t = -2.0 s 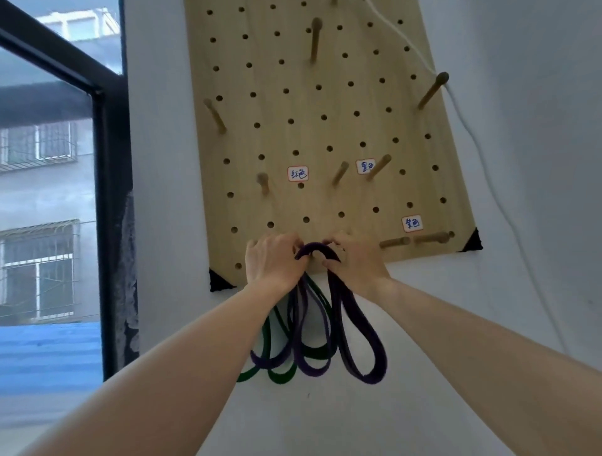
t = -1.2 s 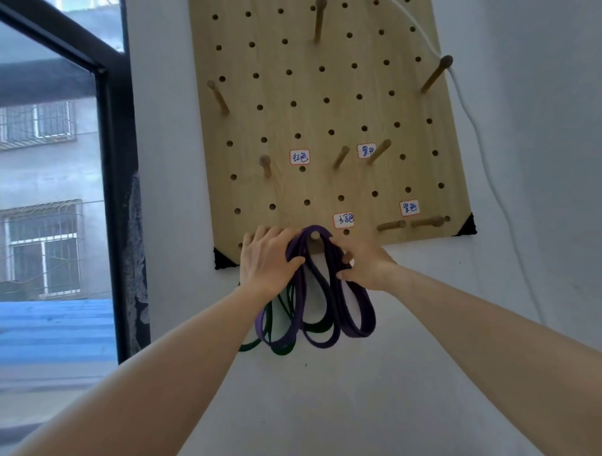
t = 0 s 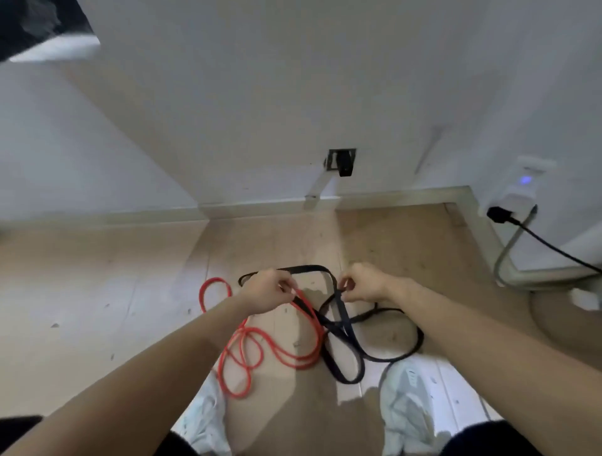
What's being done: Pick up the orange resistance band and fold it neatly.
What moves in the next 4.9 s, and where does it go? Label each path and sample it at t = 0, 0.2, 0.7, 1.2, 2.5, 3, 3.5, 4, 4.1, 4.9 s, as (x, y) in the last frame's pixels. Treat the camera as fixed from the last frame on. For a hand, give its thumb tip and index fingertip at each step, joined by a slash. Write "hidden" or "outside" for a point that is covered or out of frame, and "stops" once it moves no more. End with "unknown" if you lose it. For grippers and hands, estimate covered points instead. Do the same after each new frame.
orange resistance band: (258, 335) (258, 335) (260, 326) (257, 316) (197, 297) (228, 290) (278, 303) (304, 251) (313, 249) (319, 325)
left hand: (290, 298)/(293, 292) (293, 342)/(294, 332) (285, 347)/(288, 354) (294, 254)/(290, 252) (110, 113)/(118, 135) (176, 196)/(174, 212) (262, 210)/(261, 196) (336, 236)/(336, 224) (330, 237)/(328, 229) (324, 177)/(323, 186)
right hand: (343, 300)/(341, 293) (349, 343)/(346, 332) (358, 366)/(350, 347) (301, 307)/(311, 270) (290, 319)/(294, 312) (300, 226)/(297, 242) (341, 122)/(330, 137) outside/(392, 31) outside/(427, 3) (384, 214)/(370, 203)

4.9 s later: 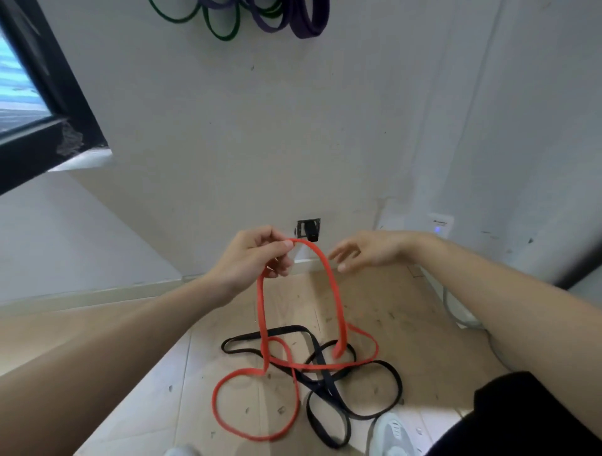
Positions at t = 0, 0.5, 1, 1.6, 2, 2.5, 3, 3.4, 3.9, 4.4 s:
orange resistance band: (287, 348) (279, 342) (274, 336) (281, 312) (304, 298) (308, 291) (301, 313) (291, 316) (282, 315) (298, 286)
left hand: (288, 245)/(288, 252) (274, 239)/(277, 252) (276, 233)/(278, 236) (256, 196)/(264, 204) (227, 206)/(235, 205) (211, 184)/(223, 178) (224, 236)/(232, 217) (285, 245)/(288, 236) (271, 226)/(278, 227) (231, 203)/(238, 216)
right hand: (337, 269)/(328, 262) (292, 241)/(293, 242) (288, 223)/(286, 230) (265, 255)/(264, 256) (289, 233)/(286, 221) (293, 223)/(291, 241) (296, 217)/(297, 237) (286, 219)/(286, 243) (286, 228)/(288, 253) (301, 223)/(304, 247)

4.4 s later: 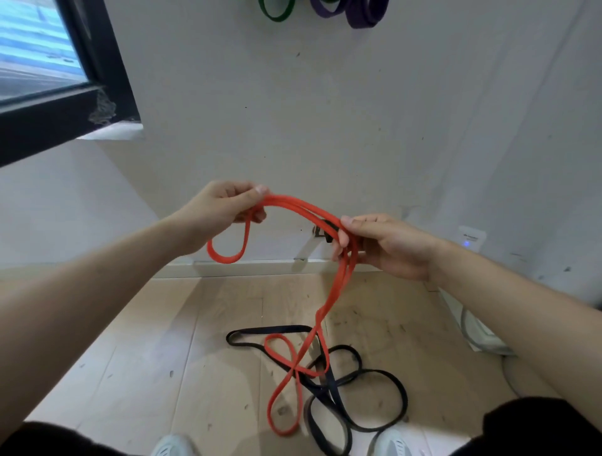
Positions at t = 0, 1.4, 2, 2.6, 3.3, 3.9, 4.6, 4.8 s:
orange resistance band: (329, 287) (319, 273) (306, 291) (312, 256) (309, 284) (321, 243) (321, 271) (310, 241)
left hand: (267, 190)/(271, 206) (319, 204)/(319, 201) (324, 207)/(329, 204) (269, 171)/(270, 176) (311, 196)/(312, 195) (301, 186)/(305, 183) (321, 178)/(327, 178) (301, 156)/(308, 155)
right hand: (340, 221)/(342, 246) (349, 173)/(346, 204) (331, 202)/(330, 231) (344, 205)/(351, 232) (336, 217)/(330, 242) (360, 173)/(355, 203) (344, 193)/(335, 218) (343, 203)/(337, 228)

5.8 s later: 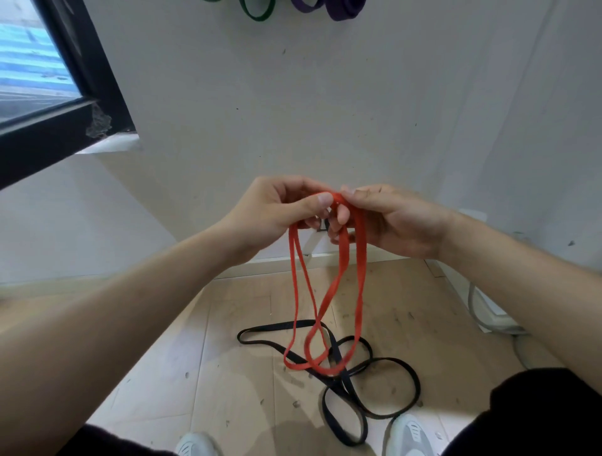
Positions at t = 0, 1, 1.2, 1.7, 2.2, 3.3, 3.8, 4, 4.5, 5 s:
orange resistance band: (331, 277) (325, 263) (314, 263) (314, 275) (319, 272) (308, 277) (308, 284) (310, 275) (304, 276) (308, 283)
left hand: (324, 198)/(334, 196) (259, 201)/(268, 208) (305, 203)/(311, 204) (297, 192)/(301, 188) (270, 205)/(275, 206) (286, 208)/(286, 201) (299, 181)/(304, 181) (254, 159)/(261, 165) (308, 199)/(314, 193) (301, 183)/(309, 178)
right hand: (339, 195)/(335, 223) (348, 194)/(344, 218) (340, 195)/(335, 219) (334, 207)/(324, 226) (341, 201)/(336, 219) (345, 195)/(334, 216) (340, 202)/(329, 224) (348, 200)/(334, 223) (342, 199)/(330, 222) (340, 205)/(335, 234)

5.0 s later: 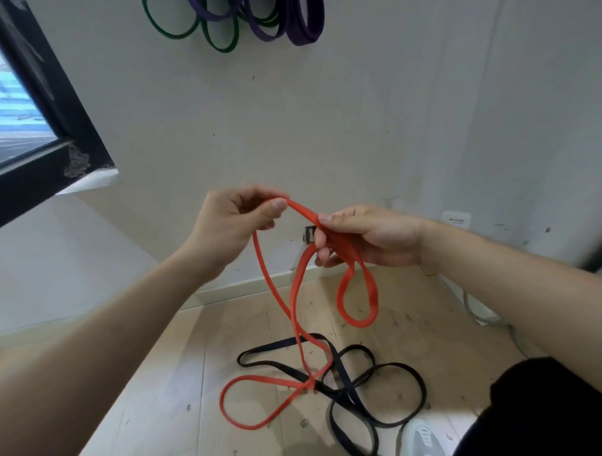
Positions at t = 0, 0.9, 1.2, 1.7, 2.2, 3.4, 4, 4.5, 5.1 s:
orange resistance band: (295, 301) (303, 310) (300, 300) (306, 309) (306, 298) (294, 298) (295, 308) (283, 302) (284, 302)
left hand: (279, 204)/(286, 198) (287, 205)/(291, 202) (247, 181)/(251, 184) (304, 231)/(308, 218) (230, 183)/(238, 185) (264, 203)/(270, 207) (306, 225)/(316, 217) (289, 212)/(296, 210) (294, 219)/(302, 214)
right hand: (318, 221)/(316, 249) (318, 229)/(309, 252) (321, 231)/(312, 253) (327, 227)/(317, 249) (327, 225)/(319, 251) (332, 215)/(311, 235) (336, 211)/(312, 223) (342, 204)/(349, 191) (345, 194)/(339, 200)

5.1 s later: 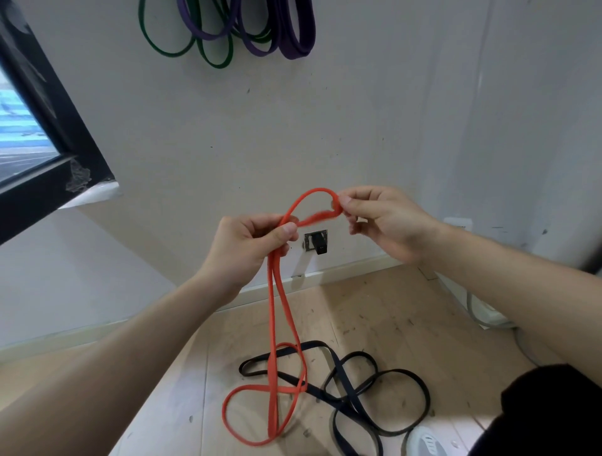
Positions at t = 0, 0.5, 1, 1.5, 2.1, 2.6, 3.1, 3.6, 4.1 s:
orange resistance band: (280, 310) (279, 308) (297, 294) (267, 285) (275, 310) (283, 262) (279, 252) (280, 291) (299, 259)
left hand: (289, 228)/(296, 224) (292, 233)/(300, 227) (311, 274)/(310, 268) (268, 244)/(276, 240) (291, 258)/(291, 252) (274, 263)/(278, 257) (256, 202)/(263, 196) (287, 232)/(288, 220) (275, 223)/(274, 212)
right hand: (339, 202)/(333, 208) (324, 225)/(313, 189) (362, 155)/(351, 148) (386, 219)/(376, 214) (297, 238)/(296, 236) (367, 160)/(359, 159) (356, 245)/(349, 238) (301, 211)/(294, 208) (315, 228)/(310, 215)

